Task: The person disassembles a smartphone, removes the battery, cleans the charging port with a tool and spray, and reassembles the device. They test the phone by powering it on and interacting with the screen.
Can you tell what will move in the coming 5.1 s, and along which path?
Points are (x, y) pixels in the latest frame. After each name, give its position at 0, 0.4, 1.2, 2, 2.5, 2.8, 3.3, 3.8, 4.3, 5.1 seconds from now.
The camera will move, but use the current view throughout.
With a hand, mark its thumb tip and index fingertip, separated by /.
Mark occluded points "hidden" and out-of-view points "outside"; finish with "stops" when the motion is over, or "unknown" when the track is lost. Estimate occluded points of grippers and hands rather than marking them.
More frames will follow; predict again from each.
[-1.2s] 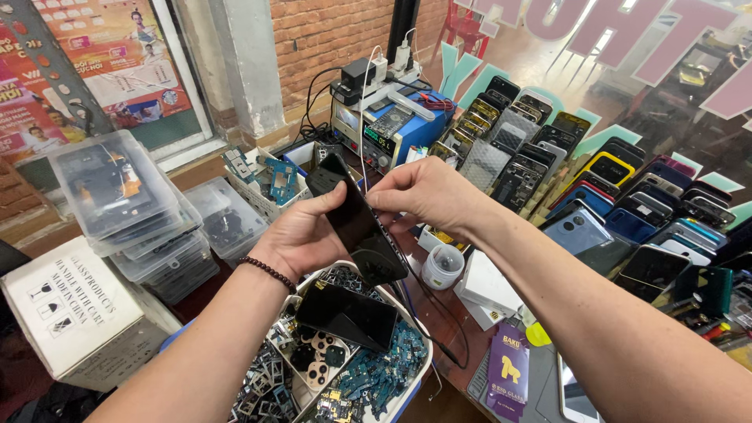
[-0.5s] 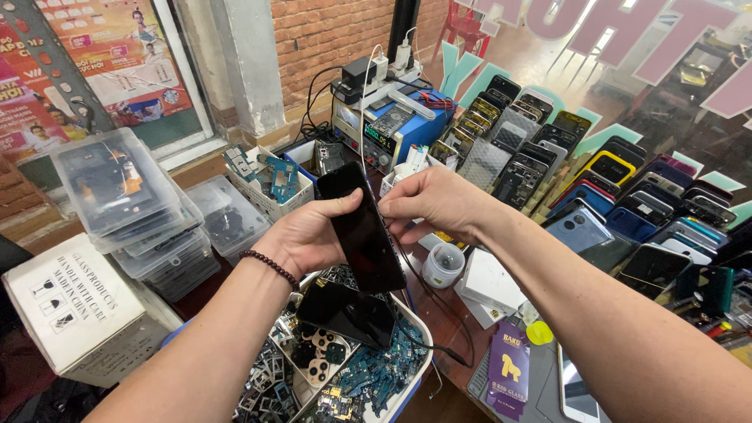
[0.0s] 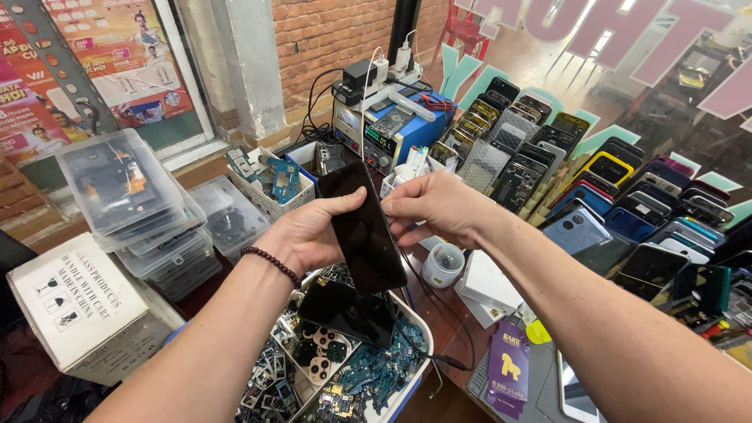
black smartphone: (362, 228) (364, 201) (380, 199) (382, 196) (378, 195) (382, 193) (385, 191) (386, 192) (380, 187) (369, 187)
black charging cable: (421, 350) (416, 315) (416, 313) (415, 312) (415, 311) (416, 310) (418, 309) (417, 312) (412, 307) (412, 304)
left hand: (361, 188)/(378, 198) (349, 158)/(368, 163) (339, 157)/(368, 161) (350, 166)/(388, 173) (349, 163)/(382, 167) (352, 162)/(387, 166) (352, 164)/(379, 169) (356, 163)/(384, 167) (349, 159)/(382, 161) (342, 162)/(372, 162)
right hand: (385, 205)/(385, 214) (377, 217)/(371, 201) (394, 207)/(383, 199) (411, 181)/(391, 200) (390, 228)/(383, 193) (419, 172)/(395, 199) (423, 172)/(397, 198) (415, 171)/(416, 142) (411, 186)/(418, 189) (406, 218)/(412, 219)

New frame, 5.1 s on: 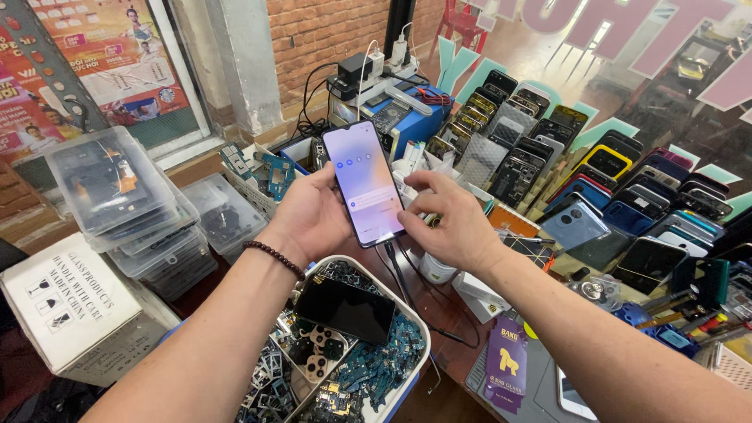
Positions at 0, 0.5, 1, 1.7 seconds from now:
black smartphone: (364, 183) (361, 180) (345, 186) (285, 191)
black charging cable: (409, 301) (412, 299) (409, 300) (434, 305)
left hand: (336, 159)/(368, 158) (333, 156)/(363, 154) (337, 178)/(346, 167) (254, 169)/(291, 170)
right hand: (402, 215)/(408, 215) (407, 221)/(411, 200) (387, 233)/(396, 238) (395, 219)/(404, 212)

